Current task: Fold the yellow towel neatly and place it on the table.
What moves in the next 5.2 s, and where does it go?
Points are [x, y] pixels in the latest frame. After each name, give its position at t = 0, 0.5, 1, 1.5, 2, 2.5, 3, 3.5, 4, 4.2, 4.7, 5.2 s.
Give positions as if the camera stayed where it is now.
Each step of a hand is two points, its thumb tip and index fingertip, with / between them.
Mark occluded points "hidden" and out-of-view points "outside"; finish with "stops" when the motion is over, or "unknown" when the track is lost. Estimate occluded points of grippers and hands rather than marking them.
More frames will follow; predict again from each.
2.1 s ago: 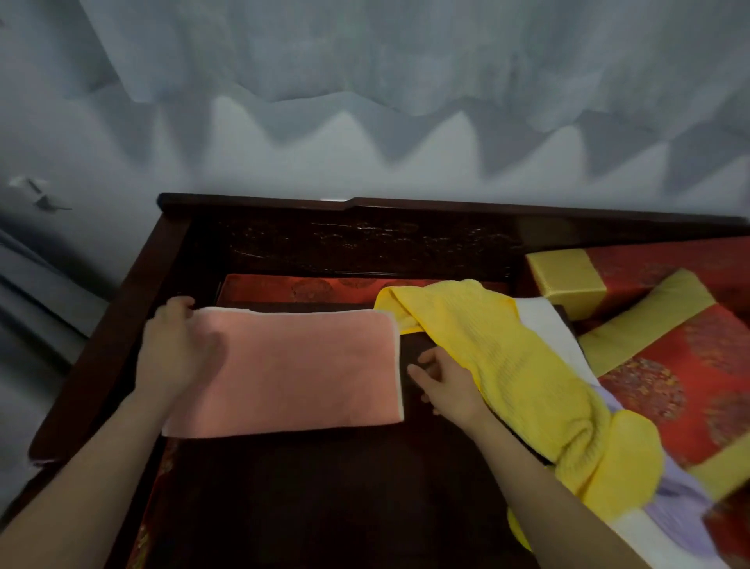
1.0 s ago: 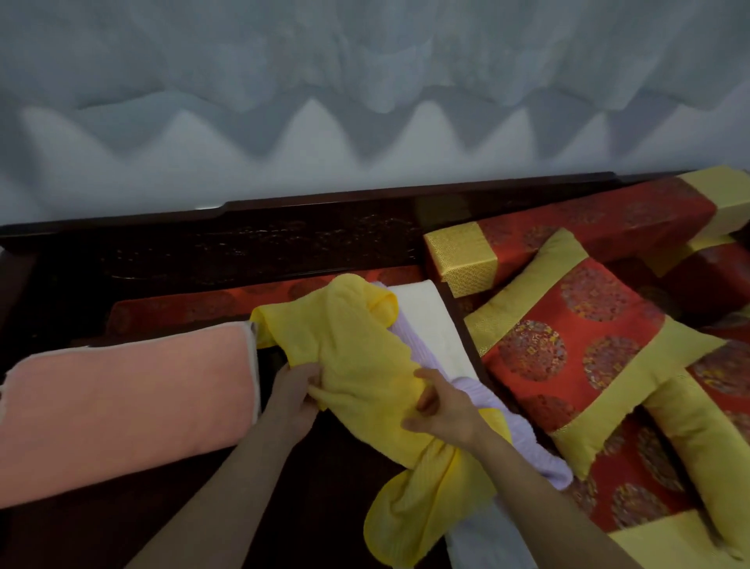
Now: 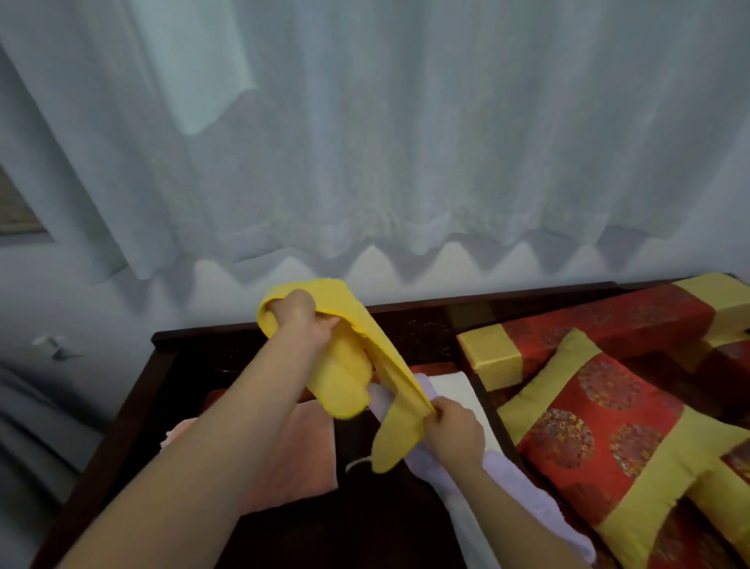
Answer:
yellow towel: [357, 358] [328, 458] [327, 476] [313, 470] [285, 461] [282, 471] [260, 482] [267, 474] [271, 492] [261, 466] [266, 339] [261, 412]
left hand: [309, 302]/[308, 295] [249, 422]/[244, 447] [243, 504]/[233, 480] [242, 401]/[238, 399] [286, 400]/[293, 394] [298, 426]/[299, 412] [185, 467]/[200, 462] [193, 525]/[194, 502] [183, 502]/[194, 492] [158, 477]/[173, 474] [155, 289]/[152, 289] [134, 402]/[133, 408]
right hand: [434, 413]/[428, 417] [401, 469]/[406, 453] [464, 462]/[463, 457] [427, 415]/[414, 419] [313, 403]/[306, 399] [295, 402]/[299, 399] [325, 483]/[341, 475] [275, 382]/[274, 385] [288, 421]/[281, 412] [311, 385]/[306, 383] [379, 273]/[374, 266] [419, 393]/[423, 384]

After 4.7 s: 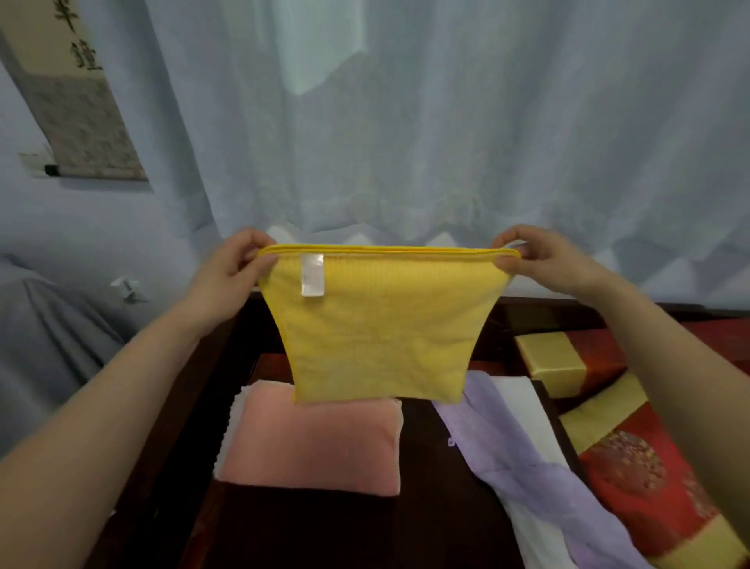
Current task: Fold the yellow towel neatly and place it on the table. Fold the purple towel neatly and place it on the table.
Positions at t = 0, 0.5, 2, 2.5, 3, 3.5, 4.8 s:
yellow towel: [383, 319] [405, 400] [378, 502] [314, 431] [318, 436] stops
purple ribbed towel: [521, 469] [521, 469] [521, 469] [521, 469] [521, 469] [514, 470] [486, 552]
left hand: [277, 252]/[279, 252] [271, 366]/[274, 373] [329, 504]/[315, 484] [266, 417]/[249, 408] [260, 429]/[226, 416] [472, 446]/[466, 453] [386, 511]/[404, 525]
right hand: [496, 265]/[493, 257] [557, 405]/[568, 397] [437, 505]/[443, 486] [374, 444]/[391, 391] [402, 446]/[413, 407] [532, 499]/[524, 478] [569, 501]/[557, 495]

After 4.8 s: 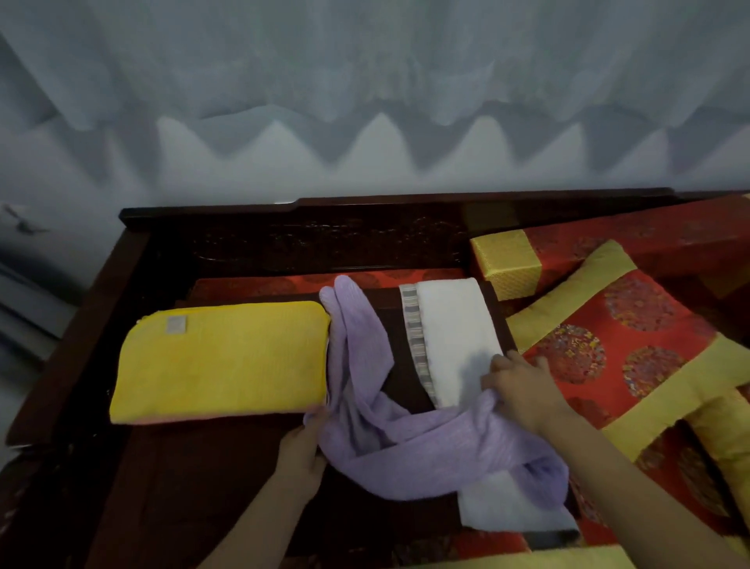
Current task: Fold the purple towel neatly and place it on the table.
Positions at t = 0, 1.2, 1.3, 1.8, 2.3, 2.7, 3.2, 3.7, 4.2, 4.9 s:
purple ribbed towel: [428, 446] [453, 447] [454, 448] [436, 437] [403, 440] [361, 434] [343, 457] [322, 458] [319, 448] [285, 235]
left hand: [307, 425]/[324, 436] [376, 369]/[395, 413] [385, 384]/[394, 411] [393, 336]/[394, 301] [395, 363]/[404, 344] [291, 378]/[308, 385] [280, 539]/[271, 533] [252, 459]/[258, 455] [214, 440]/[229, 437] [105, 119]/[130, 125]
right hand: [495, 398]/[485, 393] [496, 397]/[485, 390] [493, 399]/[482, 394] [462, 374]/[449, 367] [401, 363]/[405, 353] [414, 430]/[415, 425] [398, 385]/[390, 380] [325, 380]/[330, 393] [368, 343]/[368, 341] [500, 146]/[505, 150]

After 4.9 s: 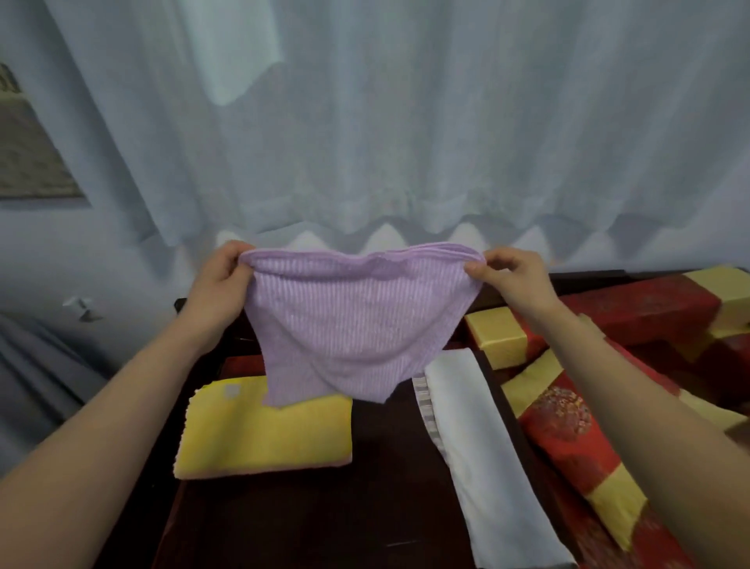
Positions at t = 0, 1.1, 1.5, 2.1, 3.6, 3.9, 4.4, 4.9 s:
purple ribbed towel: [352, 319] [269, 368] [240, 384] [270, 388] [319, 329] [337, 480] [354, 523] [356, 524]
left hand: [251, 260]/[267, 264] [263, 302]/[266, 286] [250, 325]/[249, 312] [222, 343]/[218, 335] [195, 340]/[189, 322] [211, 516]/[209, 504] [271, 489]/[271, 489] [279, 490]/[277, 515]
right hand: [466, 265]/[468, 268] [323, 408]/[331, 398] [275, 453]/[267, 422] [382, 376]/[387, 360] [452, 273]/[448, 283] [475, 434]/[471, 445] [433, 462]/[439, 476] [413, 500]/[440, 490]

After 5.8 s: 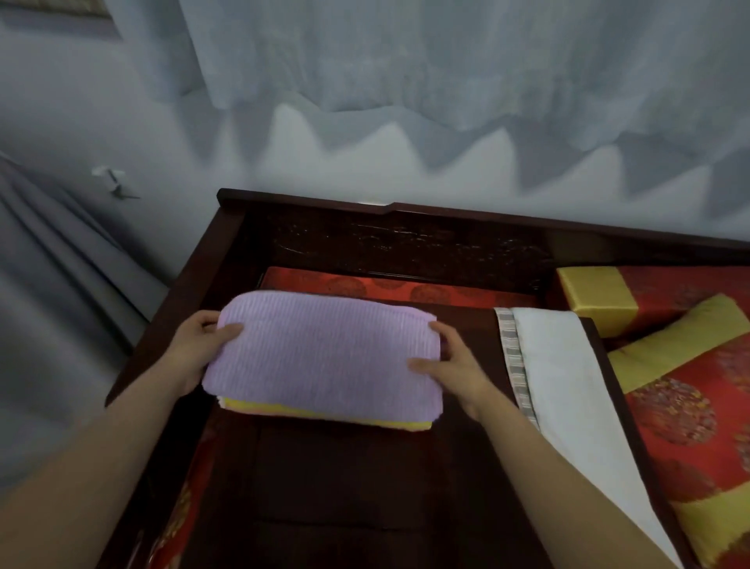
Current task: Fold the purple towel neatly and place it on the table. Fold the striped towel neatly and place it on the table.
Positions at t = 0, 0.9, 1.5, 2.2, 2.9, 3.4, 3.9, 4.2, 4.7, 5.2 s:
purple ribbed towel: [326, 357] [460, 345] stops
gray and white striped towel: [574, 417] [574, 417] [589, 439] [563, 401] [495, 412] [501, 416] [488, 469] [493, 475] [495, 470] [507, 481]
left hand: [246, 324]/[237, 324] [407, 310]/[412, 297] [540, 385]/[536, 385] [514, 311]/[511, 317] [423, 436]/[418, 424] [438, 346]/[443, 347] [478, 532]/[496, 522] [401, 376]/[406, 374] [455, 351]/[448, 347] [455, 381]/[462, 376]
right hand: [410, 364]/[423, 325] [561, 412]/[573, 402] [578, 418]/[582, 428] [628, 343]/[613, 360] [604, 483]/[651, 529] [573, 418]/[578, 406] [513, 430]/[490, 407] [486, 405]/[475, 399] [486, 435]/[491, 431] [482, 379]/[492, 388]

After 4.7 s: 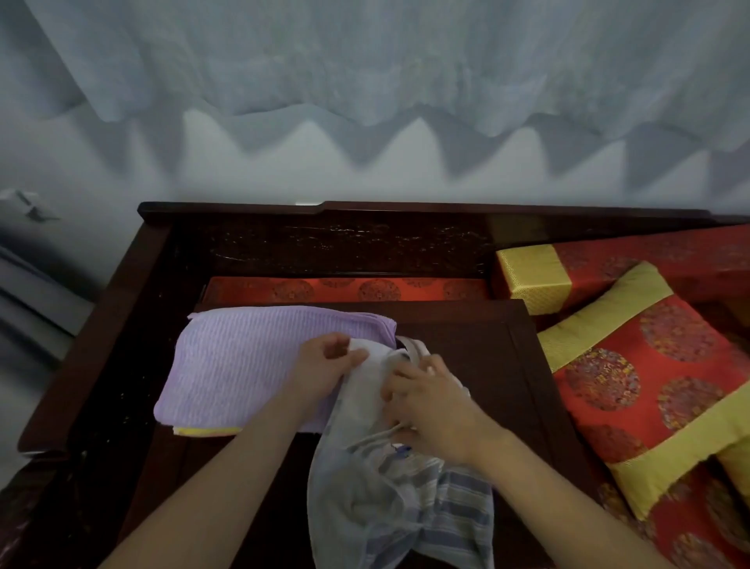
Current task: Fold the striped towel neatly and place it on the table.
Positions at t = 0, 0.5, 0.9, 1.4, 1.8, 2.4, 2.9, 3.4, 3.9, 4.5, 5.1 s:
gray and white striped towel: [398, 469] [398, 482] [400, 484] [401, 507] [386, 501] [373, 508] [373, 523] [384, 499] [447, 199] [577, 315] [561, 528]
left hand: [365, 353]/[361, 349] [354, 387]/[362, 380] [356, 399]/[358, 387] [291, 501]/[289, 487] [292, 487]/[289, 479] [297, 453]/[289, 458] [287, 444]/[285, 454] [286, 411]/[296, 415] [174, 55]/[174, 18] [380, 187]/[393, 171] [417, 541]/[429, 537]
right hand: [392, 434]/[398, 430] [381, 380]/[392, 389] [394, 413]/[419, 409] [477, 490]/[486, 488] [462, 443]/[462, 438] [486, 449]/[491, 457] [449, 481]/[452, 483] [476, 465]/[477, 468] [683, 138]/[676, 90] outside outside

